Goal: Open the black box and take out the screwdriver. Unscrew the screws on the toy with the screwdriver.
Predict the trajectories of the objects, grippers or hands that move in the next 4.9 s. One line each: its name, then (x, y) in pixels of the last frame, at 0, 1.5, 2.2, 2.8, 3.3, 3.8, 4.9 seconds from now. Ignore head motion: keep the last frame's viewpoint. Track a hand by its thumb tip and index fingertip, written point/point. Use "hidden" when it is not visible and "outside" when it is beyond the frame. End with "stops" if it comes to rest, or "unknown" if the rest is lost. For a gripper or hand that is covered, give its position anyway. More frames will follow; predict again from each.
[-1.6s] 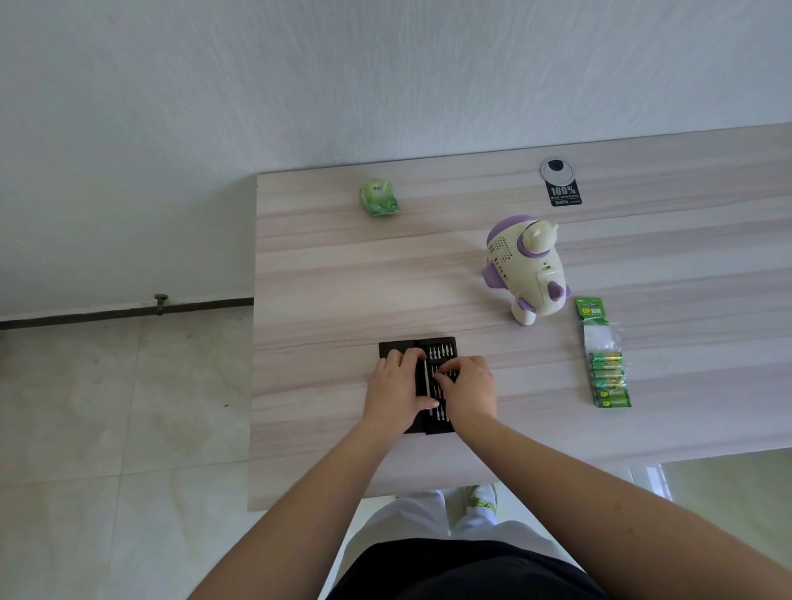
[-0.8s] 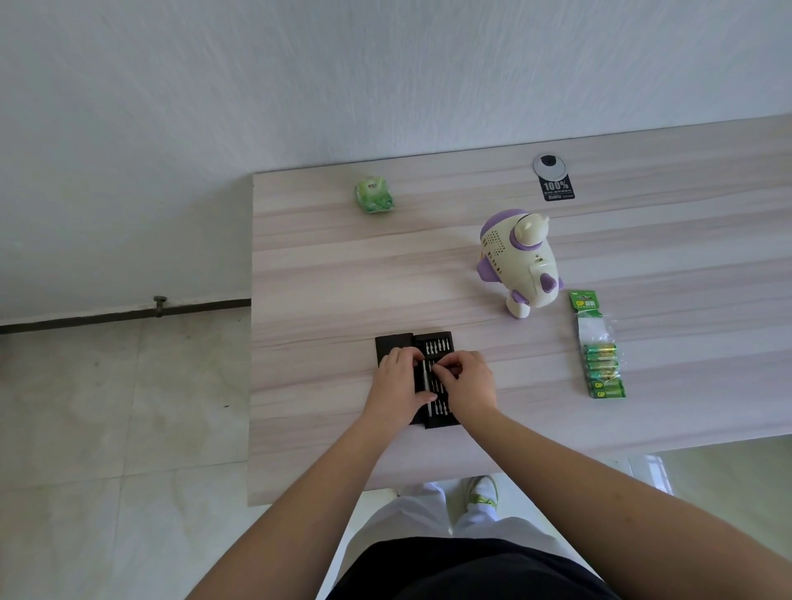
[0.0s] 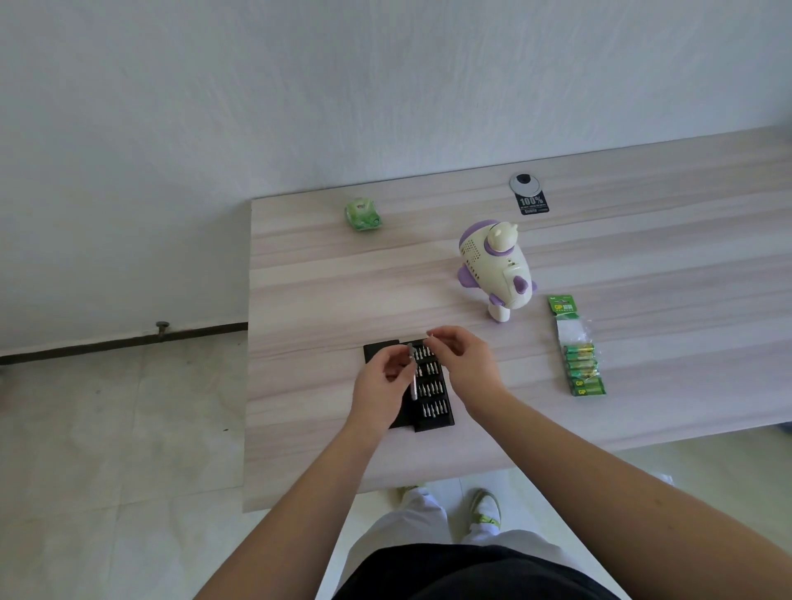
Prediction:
silver screwdriver handle: (413, 376) outside outside (601, 141) (498, 143) (528, 176) (578, 241)
small screwdriver bit: (427, 338) outside outside (678, 32) (535, 56) (516, 126) (539, 229)
left hand: (414, 364)/(412, 351) outside outside (619, 116)/(653, 78) (519, 110)/(531, 87) (527, 135)/(521, 132) (518, 266)/(491, 202)
right hand: (429, 339)/(428, 335) outside outside (690, 11)/(664, 30) (558, 33)/(525, 53) (564, 155)/(534, 170) (568, 236)/(561, 243)

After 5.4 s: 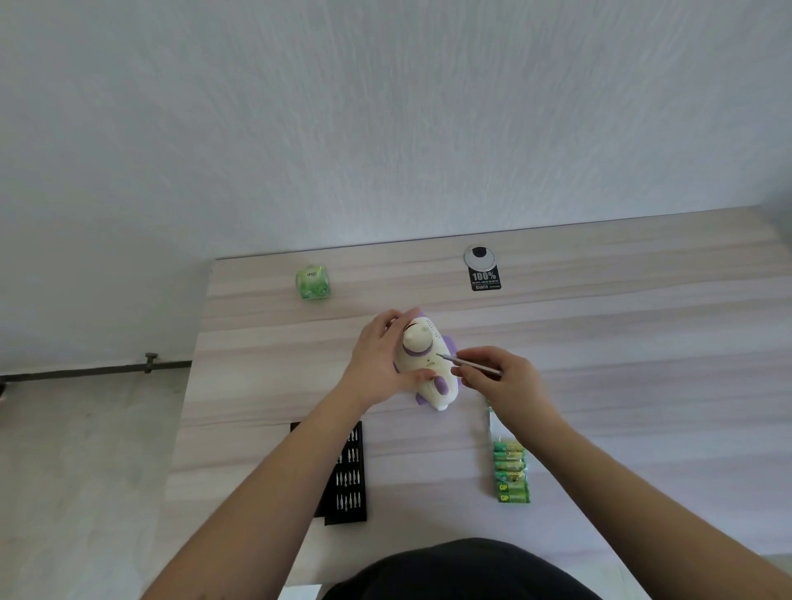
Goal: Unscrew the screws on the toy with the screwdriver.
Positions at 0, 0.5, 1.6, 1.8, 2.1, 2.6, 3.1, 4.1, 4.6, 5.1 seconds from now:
silver screwdriver handle: (476, 366) (474, 367) (465, 367) (455, 357) (444, 350) stops
white and purple toy: (426, 361) (433, 365) (433, 364) (436, 364) stops
white and purple battery cover: (439, 382) (448, 379) (450, 377) (453, 375) stops
left hand: (439, 373)/(420, 311) (444, 373)/(416, 324) stops
right hand: (460, 369)/(456, 358) (460, 364)/(456, 363) (452, 367)/(452, 368) (458, 356)/(454, 360) (443, 345)/(460, 353) (456, 349)/(443, 333) (457, 352)/(442, 339) (445, 344)/(441, 334) (454, 354)/(442, 337) (452, 342)/(451, 339)

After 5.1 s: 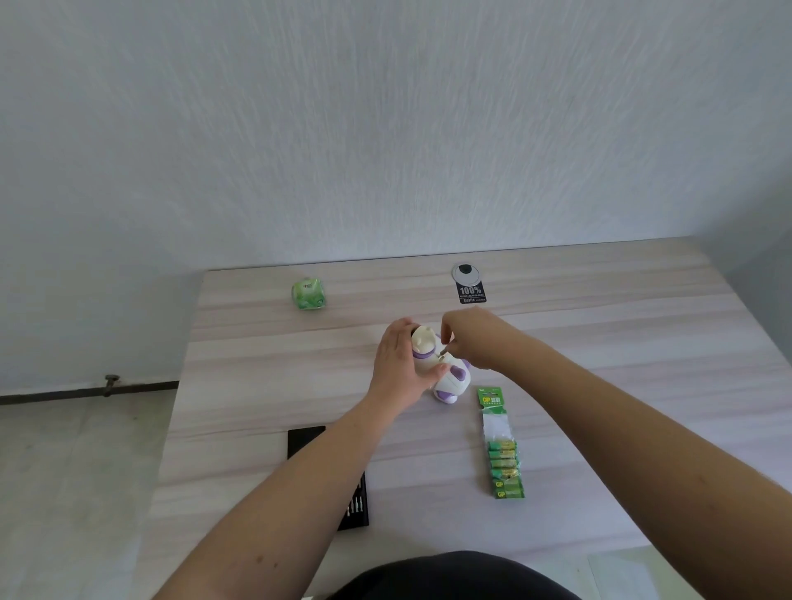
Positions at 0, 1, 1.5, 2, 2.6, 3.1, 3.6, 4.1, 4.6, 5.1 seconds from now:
silver screwdriver handle: (449, 346) (452, 345) (452, 346) (453, 346) (460, 343) (471, 364) (439, 439) (401, 464) (378, 477) (366, 479)
small screwdriver bit: (442, 355) (443, 353) (443, 353) (444, 353) (446, 350) (445, 343) (418, 422) (398, 434) (376, 447) (367, 449)
left hand: (446, 364)/(418, 334) (443, 365)/(418, 334) (443, 366)/(417, 333) (447, 361)/(416, 334) (445, 367)/(417, 332) (447, 372)/(417, 332) (414, 368)/(396, 321) (357, 450)/(354, 415) (341, 511)/(320, 444) (336, 507)/(325, 447)
right hand: (455, 341)/(452, 340) (456, 340)/(448, 335) (455, 340)/(450, 335) (456, 342)/(452, 337) (466, 338)/(454, 334) (476, 356)/(465, 370) (442, 436)/(431, 437) (397, 458)/(402, 464) (382, 468)/(385, 473) (371, 473)/(373, 474)

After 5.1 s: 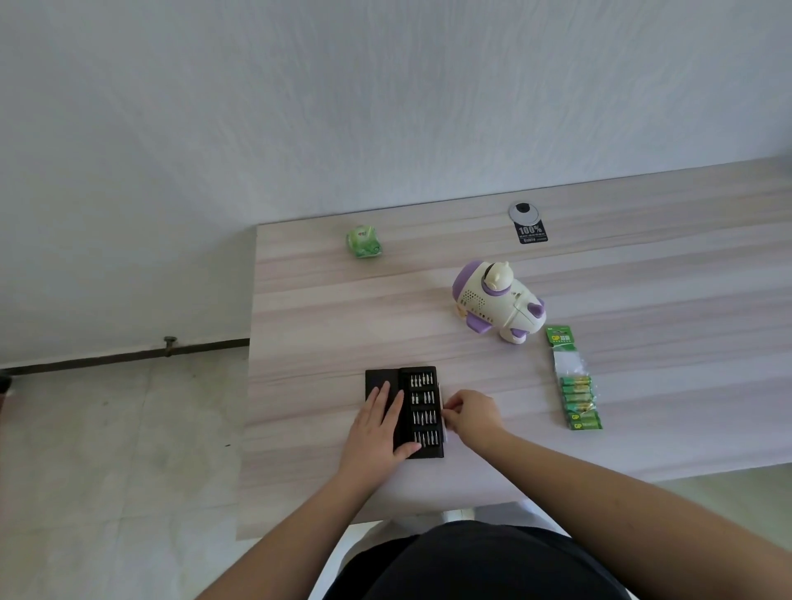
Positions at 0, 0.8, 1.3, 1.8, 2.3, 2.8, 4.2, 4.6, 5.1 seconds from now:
white and purple toy: (497, 301) (497, 301) (502, 302) (499, 304) (499, 302) (498, 303) (470, 295) stops
tiny screw: (519, 294) (519, 294) (519, 291) (516, 292) (518, 290) (545, 298) (478, 379) (465, 387) (466, 391)
white and purple battery cover: (532, 307) (532, 307) hidden hidden hidden (530, 309) (500, 291) stops
left hand: (418, 440)/(399, 387) (469, 370)/(447, 323) (519, 300)/(481, 253) (514, 304)/(481, 260) (513, 305)/(482, 261) (507, 330)/(482, 264) (461, 316)/(443, 262) stops
right hand: (445, 410)/(447, 411) (522, 331)/(517, 345) (526, 293)/(519, 289) (517, 305)/(520, 297) (529, 312)/(519, 290) (540, 300)/(540, 303) (477, 377)/(477, 380) (467, 386)/(465, 387) (475, 372)/(470, 377)

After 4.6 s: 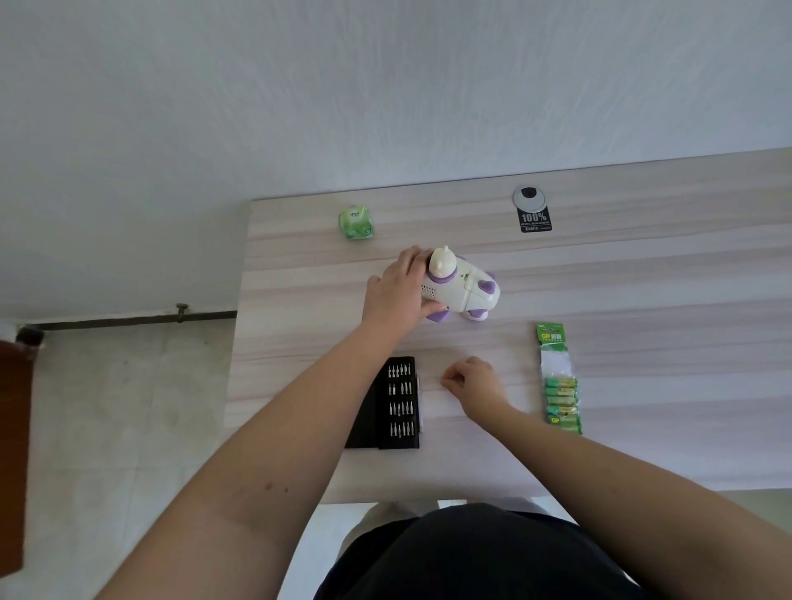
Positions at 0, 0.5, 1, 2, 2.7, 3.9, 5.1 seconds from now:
white and purple battery cover: (484, 286) (484, 285) (485, 283) (480, 274) hidden (475, 270) (499, 357)
right hand: (447, 380)/(446, 379) (455, 366)/(452, 371) (507, 282)/(510, 274) (467, 266)/(475, 257) (476, 281)/(471, 265) (477, 272)/(477, 260) (504, 342)/(498, 340)

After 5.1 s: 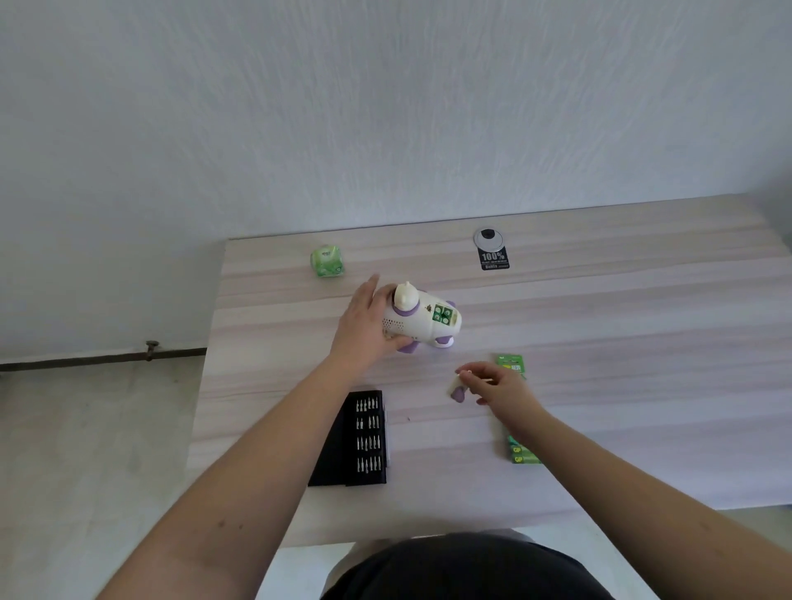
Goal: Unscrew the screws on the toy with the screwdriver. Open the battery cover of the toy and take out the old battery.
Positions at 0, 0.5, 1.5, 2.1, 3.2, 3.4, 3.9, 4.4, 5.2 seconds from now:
white and purple toy: (420, 317) (414, 317) (414, 317) (416, 318) (440, 310) (444, 305) (461, 302) (463, 295) (457, 281)
white and purple battery cover: (459, 388) (443, 412) (437, 418) stops
bunch of green batteries: (443, 315) (443, 316) (443, 316) (442, 316) (476, 328) (485, 321) (484, 326) (483, 322) (483, 313)
left hand: (412, 342)/(391, 284) (368, 371)/(344, 335) (397, 409)/(398, 397) (376, 289)/(382, 288) (440, 284)/(419, 275) (440, 282)/(418, 274) (479, 303)/(459, 272) (488, 305)/(474, 264) (448, 282)/(430, 259)
right hand: (463, 373)/(458, 372) (451, 420)/(450, 411) (463, 399)/(456, 396) (459, 336)/(448, 308) (480, 301)/(475, 304) (494, 294)/(479, 295) (506, 303)/(468, 297) (495, 296)/(471, 287) (500, 292)/(475, 295)

